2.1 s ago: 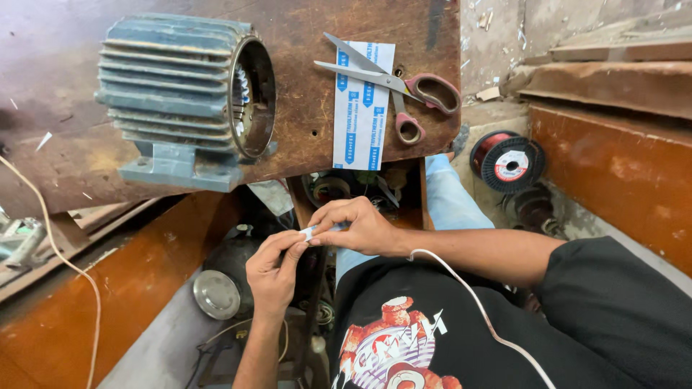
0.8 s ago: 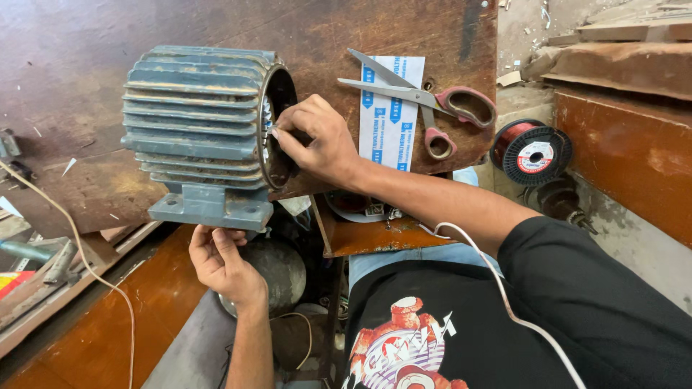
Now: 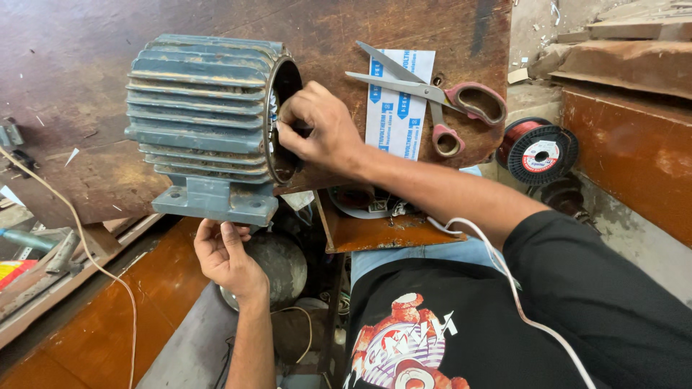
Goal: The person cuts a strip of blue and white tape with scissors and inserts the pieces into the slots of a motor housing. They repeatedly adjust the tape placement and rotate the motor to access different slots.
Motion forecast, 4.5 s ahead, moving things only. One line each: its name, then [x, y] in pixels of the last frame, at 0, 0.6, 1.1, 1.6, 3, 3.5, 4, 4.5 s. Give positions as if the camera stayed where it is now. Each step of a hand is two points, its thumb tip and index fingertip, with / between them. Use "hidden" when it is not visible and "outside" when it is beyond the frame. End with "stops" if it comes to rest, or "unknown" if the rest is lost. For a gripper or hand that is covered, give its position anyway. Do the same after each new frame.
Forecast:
small blue and white tape strip: [275, 125] [290, 126] [297, 119] [296, 118] [277, 123] hidden hidden hidden
left hand: [226, 224]/[215, 215] [177, 192]/[178, 185] [166, 115]/[179, 110] [163, 106]/[173, 102] [179, 101]/[187, 100] [182, 101]/[189, 101] [179, 155]/[184, 152] [345, 231]/[342, 225]
right hand: [277, 128]/[287, 124] [292, 143]/[290, 131] [312, 139]/[308, 126] [307, 132]/[299, 119] [293, 129]/[285, 122] [320, 149]/[325, 137] [406, 181]/[409, 172] [390, 155]/[382, 135]

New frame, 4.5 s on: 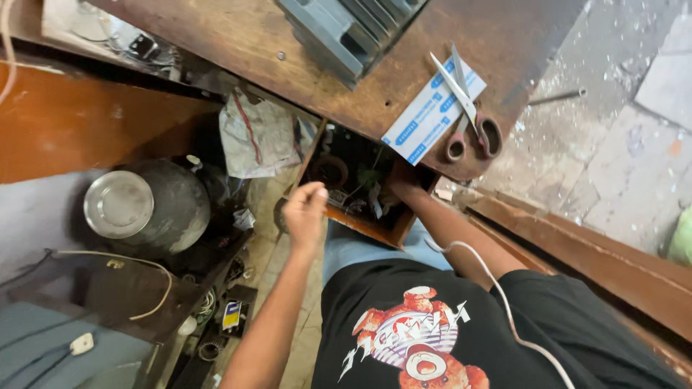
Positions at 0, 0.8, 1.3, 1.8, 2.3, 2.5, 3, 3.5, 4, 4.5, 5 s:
small blue and white tape strip: hidden [366, 218] [359, 235] [362, 210] [363, 193] [391, 152] [431, 53] [412, 52] [420, 54] [430, 63] [430, 68]
left hand: [322, 188]/[321, 183] [365, 221]/[364, 203] [347, 242]/[349, 235] [354, 213]/[358, 203] [353, 195]/[355, 190] [357, 158]/[356, 146] [305, 76]/[294, 72] [298, 89]/[287, 81] [300, 92]/[288, 82] [300, 99]/[286, 84] [300, 99]/[286, 78]
right hand: [382, 166]/[387, 148] [374, 235]/[376, 219] [368, 246]/[368, 242] [373, 216]/[367, 217] [369, 205]/[367, 202] [395, 158]/[401, 156] [424, 62]/[431, 62] [413, 59]/[419, 64] [416, 65]/[421, 63] [426, 76]/[435, 73] [426, 79]/[433, 68]

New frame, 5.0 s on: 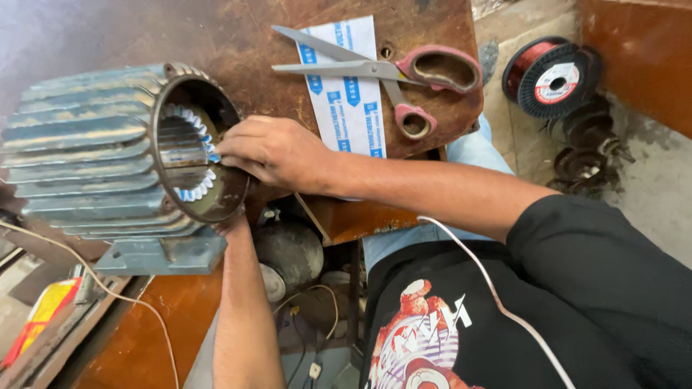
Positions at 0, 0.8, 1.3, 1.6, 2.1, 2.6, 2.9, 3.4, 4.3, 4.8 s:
small blue and white tape strip: hidden hidden hidden hidden [343, 224] [313, 261] [301, 257] [209, 183] [210, 152] [220, 152]
left hand: [234, 173]/[210, 170] [224, 170]/[212, 161] [49, 242]/[91, 163] [56, 251]/[97, 172] [318, 241]/[313, 232] [307, 270]/[304, 264] [300, 263]/[297, 256] [208, 164]/[210, 156] [207, 169]/[216, 153] [203, 172]/[214, 153]
right hand: [225, 165]/[216, 151] [232, 159]/[214, 146] [408, 195]/[403, 184] [389, 168]/[394, 164] [360, 213]/[354, 203] [321, 266]/[320, 256] [311, 269]/[312, 259] [223, 187]/[226, 180] [225, 166]/[222, 156] [232, 164]/[230, 155]

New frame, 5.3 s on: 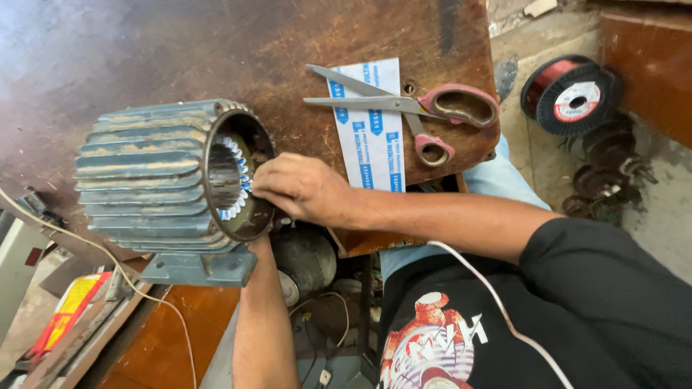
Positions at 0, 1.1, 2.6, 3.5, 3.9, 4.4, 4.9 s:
blue-gray finned motor housing: [173, 184] [173, 184] [247, 199] [255, 193] [239, 230] stops
pink-handled scissors: [405, 105] [405, 105] [405, 105] [405, 105] [405, 131] [419, 130] [360, 297]
left hand: [225, 204]/[237, 182] [196, 224]/[224, 183] [216, 270]/[229, 188] [205, 267]/[201, 196] [189, 253]/[213, 228] [269, 310]/[238, 305] [459, 217]/[442, 209]
right hand: [259, 195]/[252, 184] [258, 180]/[249, 169] [292, 164]/[294, 147] [311, 147]/[291, 142] [399, 161]/[390, 135] [412, 118]/[405, 79] [445, 250]/[434, 248]

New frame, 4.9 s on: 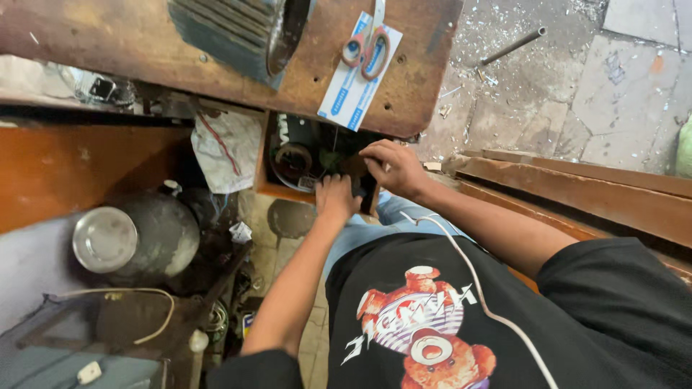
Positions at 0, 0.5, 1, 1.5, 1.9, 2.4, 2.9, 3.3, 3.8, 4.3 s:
pink-handled scissors: [374, 29] [374, 29] [339, 54] [319, 111] [307, 145] [364, 18] stops
blue and white printed tape sheet: [358, 73] [358, 73] [339, 97] [321, 139] [321, 139] [321, 139] [321, 139] [321, 139] hidden hidden
black smartphone: hidden hidden hidden hidden hidden hidden hidden [272, 124] [280, 164] [315, 146]
left hand: [357, 197]/[348, 186] [367, 182]/[363, 176] [291, 196]/[288, 188] [285, 183]/[282, 178] [276, 191]/[274, 185] [307, 143]/[299, 135] [320, 104]/[309, 102] [280, 127]/[268, 138] [297, 163]/[298, 157] [260, 133]/[292, 117]
right hand: [367, 160]/[363, 152] [416, 167]/[415, 156] [340, 147]/[323, 130] [325, 154]/[307, 133] [359, 124]/[343, 112] [374, 111]/[379, 102] [368, 171]/[370, 159] [315, 166]/[314, 118] [306, 154]/[292, 137] [331, 146]/[332, 123]

